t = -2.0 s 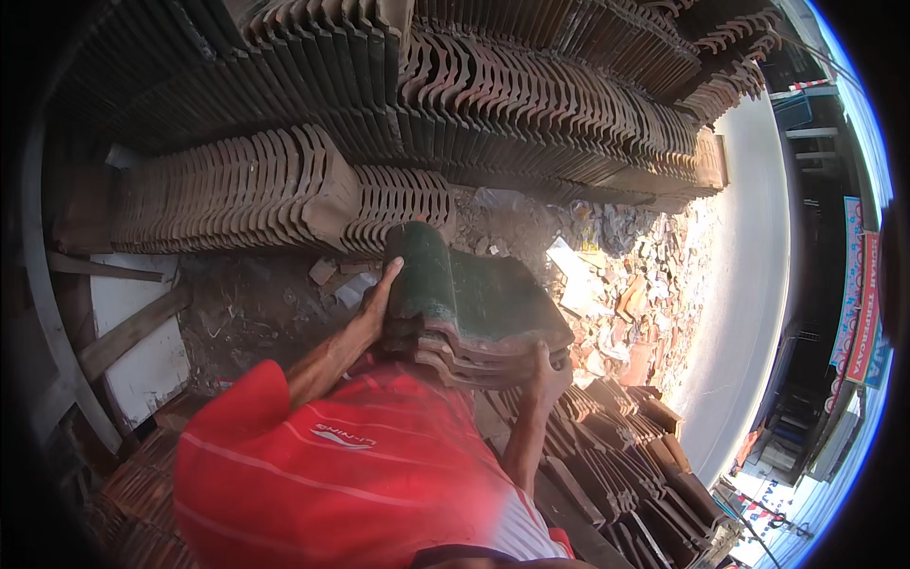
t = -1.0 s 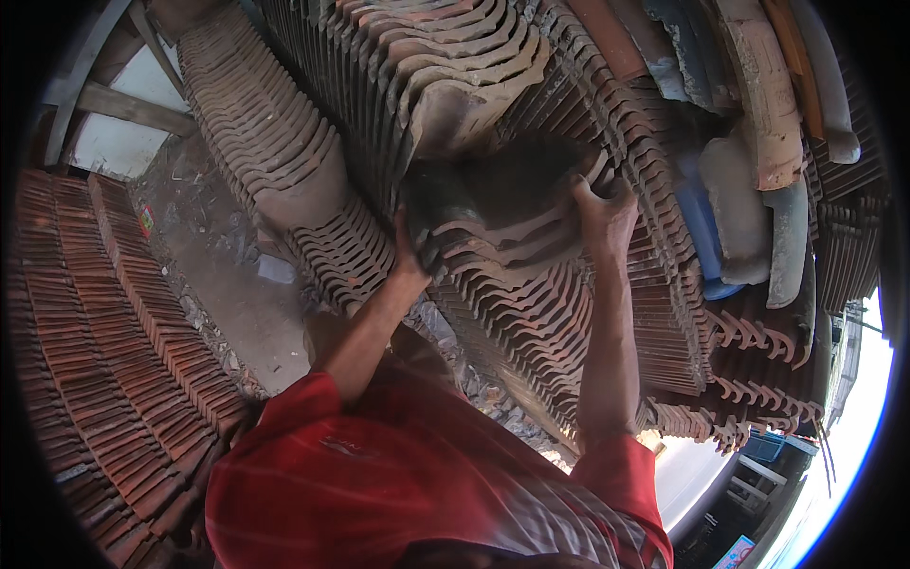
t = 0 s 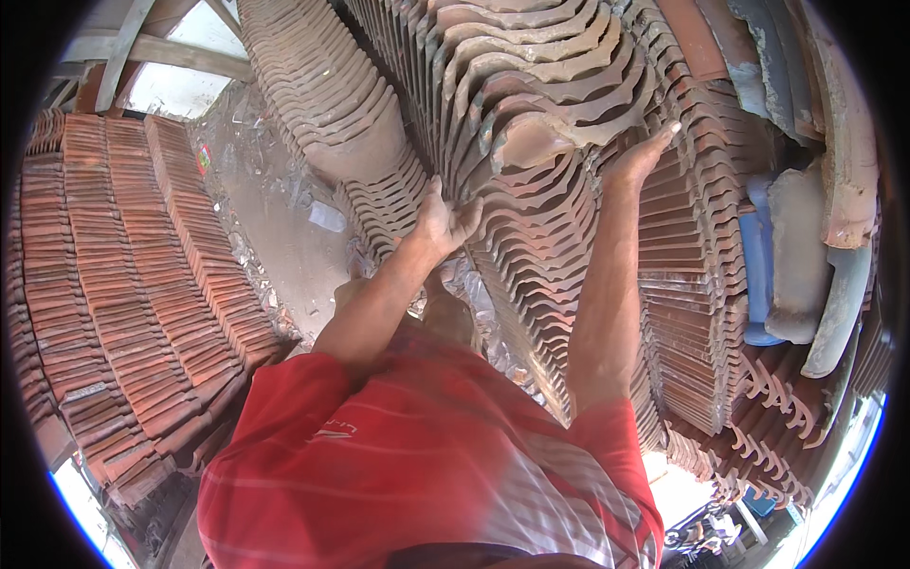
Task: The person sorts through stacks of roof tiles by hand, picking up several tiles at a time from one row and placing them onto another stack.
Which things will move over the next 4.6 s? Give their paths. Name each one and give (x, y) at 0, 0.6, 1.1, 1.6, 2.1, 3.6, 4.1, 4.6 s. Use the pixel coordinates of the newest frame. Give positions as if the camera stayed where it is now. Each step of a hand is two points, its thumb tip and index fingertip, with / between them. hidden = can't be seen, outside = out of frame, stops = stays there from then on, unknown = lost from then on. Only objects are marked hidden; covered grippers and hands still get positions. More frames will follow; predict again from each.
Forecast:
bunch of green glazed roof tiles: outside outside outside outside outside outside (191, 84) (184, 244)
left hand: (437, 174)/(471, 190) (258, 308)/(268, 319) (243, 317)/(255, 322) (197, 199)/(196, 197) outside/(212, 8) outside (180, 65)/(192, 70) (176, 204)/(201, 195)
right hand: (677, 123)/(666, 115) (522, 273)/(544, 267) (387, 185)/(394, 189) (363, 228)/(372, 235) (322, 138)/(328, 146) outside (174, 98)/(192, 109) (164, 263)/(180, 272)

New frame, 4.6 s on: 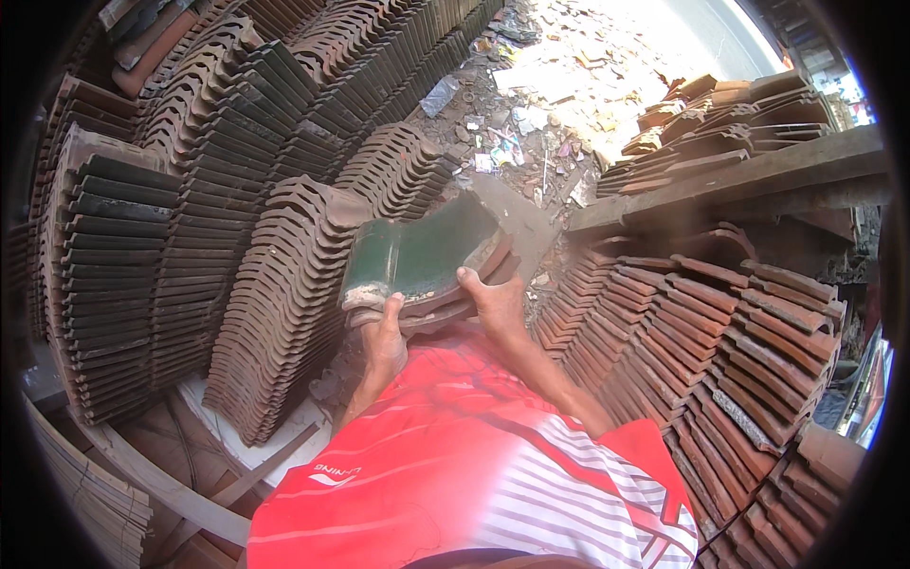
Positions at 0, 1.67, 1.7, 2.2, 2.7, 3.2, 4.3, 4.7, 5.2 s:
bunch of green glazed roof tiles: (434, 263) (274, 12) (272, 15) (261, 29) stops
bunch of green glazed roof tiles: (324, 202) (324, 202) (324, 202) (324, 202) (324, 202) (324, 202) (338, 204) (352, 195) (408, 55)
left hand: (396, 298)/(386, 281) (292, 19)/(300, 23) (287, 20)/(296, 24) (276, 30)/(290, 40) (424, 142)/(432, 155) (416, 217)/(425, 226) (363, 253)/(356, 235) (383, 245)/(378, 232) (428, 141)/(430, 132)
right hand: (461, 273)/(475, 266) (269, 4)/(274, 9) (265, 8)/(271, 13) (249, 9)/(253, 31) (337, 31)/(346, 38) (334, 143)/(342, 143) (293, 187)/(296, 187) (330, 168)/(329, 165) (400, 17)/(402, 14)

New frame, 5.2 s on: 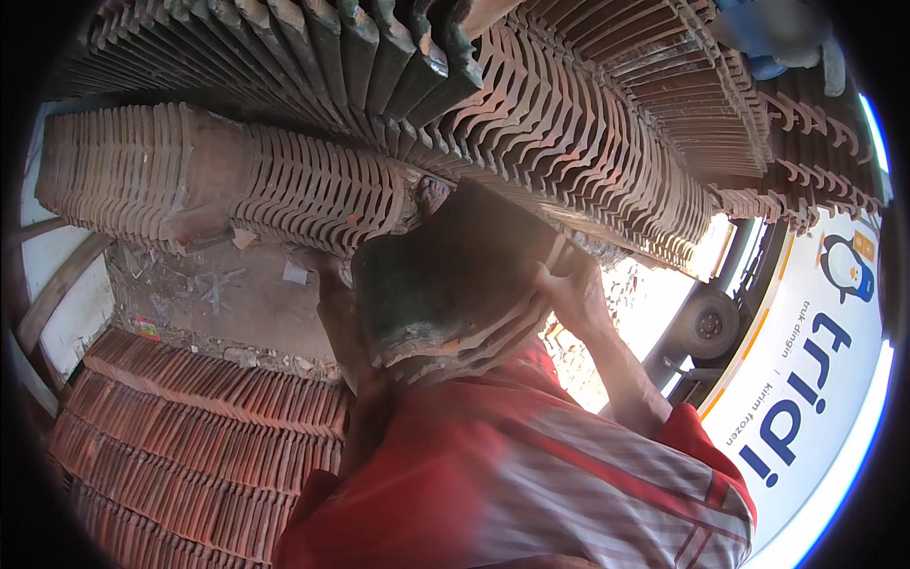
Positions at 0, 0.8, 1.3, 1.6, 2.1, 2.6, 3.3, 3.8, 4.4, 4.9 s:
bunch of green glazed roof tiles: (458, 284) (557, 72) (529, 39) (495, 50) stops
bunch of green glazed roof tiles: (203, 178) (203, 178) (203, 178) (203, 178) (203, 178) (212, 175) (278, 250) (548, 285) (600, 101) (587, 90)
left hand: (344, 312)/(367, 294) (442, 136)/(462, 116) (457, 124)/(491, 114) (370, 190)/(413, 190) (211, 286)/(233, 271) (203, 240)/(220, 219) (226, 285)/(250, 262) (412, 298)/(443, 287) (513, 167)/(533, 149) (497, 134)/(517, 126)
right hand: (534, 268)/(548, 249) outside outside (680, 5)/outside (360, 223)/(367, 220) (182, 103)/(222, 75) (314, 220)/(348, 201) (629, 287)/(653, 273) (669, 60)/(683, 47) (697, 44)/(653, 24)

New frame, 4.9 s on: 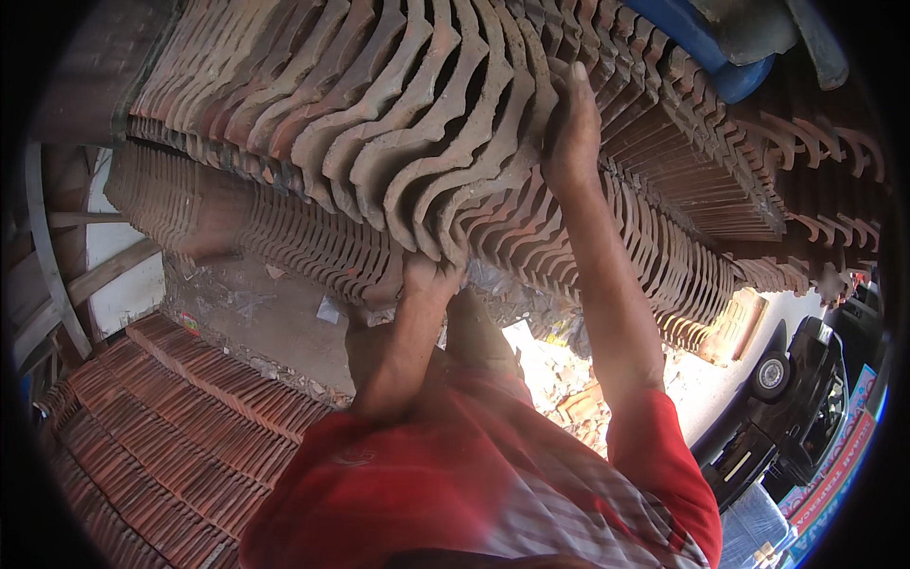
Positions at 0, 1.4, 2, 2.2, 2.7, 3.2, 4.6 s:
bunch of green glazed roof tiles: (210, 211) (212, 216) (207, 222) (213, 229) (254, 275) (406, 376) (539, 191)
left hand: (413, 215)/(434, 205) (215, 254)/(221, 241) (207, 257)/(212, 244) (208, 254)/(218, 242) (228, 293)/(246, 284) (321, 371)/(344, 370) (454, 244)/(474, 226)
right hand: (580, 72)/(547, 66) (192, 164)/(223, 142) (205, 173)/(215, 157) (210, 181)/(224, 173) (273, 259)/(288, 261) (471, 397)/(479, 400) (608, 172)/(581, 149)

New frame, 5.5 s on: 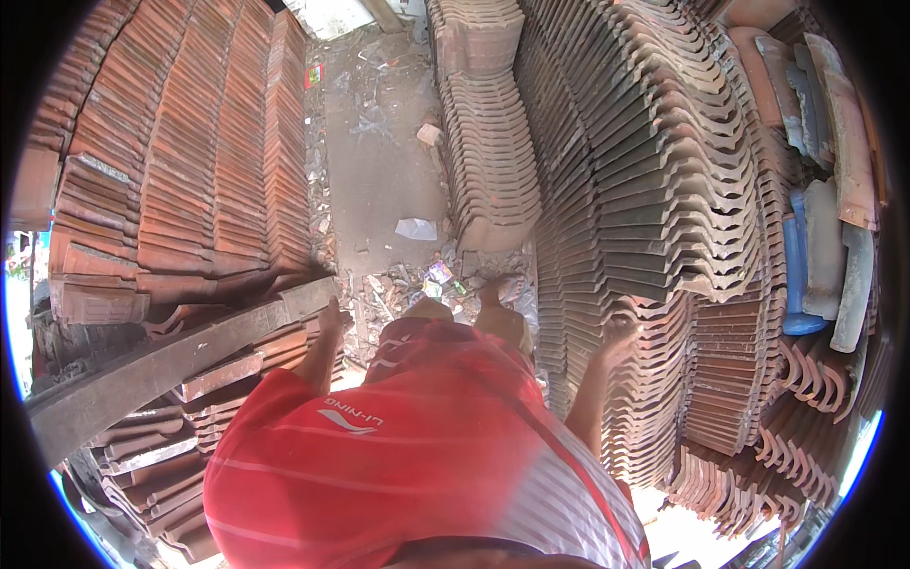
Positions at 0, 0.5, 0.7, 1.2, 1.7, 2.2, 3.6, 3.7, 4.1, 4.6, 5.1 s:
bunch of green glazed roof tiles: (479, 36) (479, 36) (479, 36) (479, 36) (479, 36) (479, 37) (470, 73) (455, 91) (418, 189) (440, 349) (602, 409)
left hand: (334, 297)/(343, 305) (333, 320)/(340, 329) (321, 282)/(323, 288) (289, 174)/(293, 182) (332, 155)/(331, 167) (421, 67)/(427, 83) (429, 62)/(441, 78) (420, 70)/(425, 89) (429, 125)/(416, 144) (485, 281)/(467, 290) (575, 343)/(565, 364)
right hand: (636, 328)/(628, 321) (529, 334)/(524, 348) (516, 330)/(508, 342) (501, 209)/(500, 218) (502, 278)/(509, 279) (517, 32)/(538, 47) (501, 62)/(504, 66) (490, 83)/(492, 92) (431, 224)/(426, 231) (420, 418)/(418, 414) (653, 465)/(654, 464)

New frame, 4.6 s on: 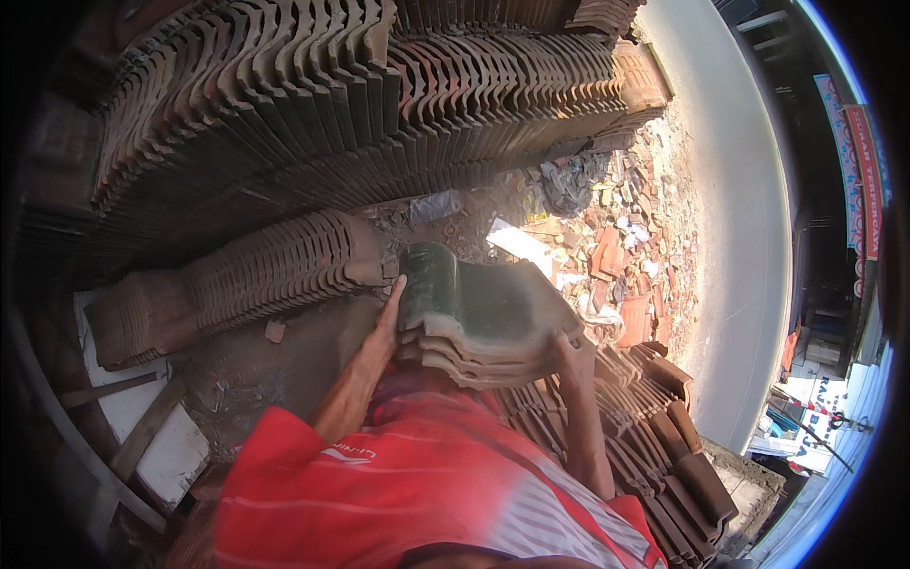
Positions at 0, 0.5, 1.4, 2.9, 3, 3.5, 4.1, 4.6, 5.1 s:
bunch of green glazed roof tiles: (483, 316) (528, 133) (425, 30) (427, 47) (427, 47) (427, 47) (427, 47) hidden hidden
left hand: (405, 280)/(419, 293) (460, 171)/(484, 177) (409, 101)/(419, 84) (510, 353)/(523, 351) (503, 369)/(501, 377) (426, 432)/(433, 423) (326, 455)/(336, 452) (211, 373)/(222, 367) (184, 342)/(185, 330)
right hand: (558, 331)/(554, 330) (593, 76)/(592, 72) outside (516, 149)/(518, 153) (486, 186)/(491, 186) (439, 226)/(445, 223) (233, 274)/(241, 265) (169, 287)/(178, 266) (131, 271)/(143, 255)

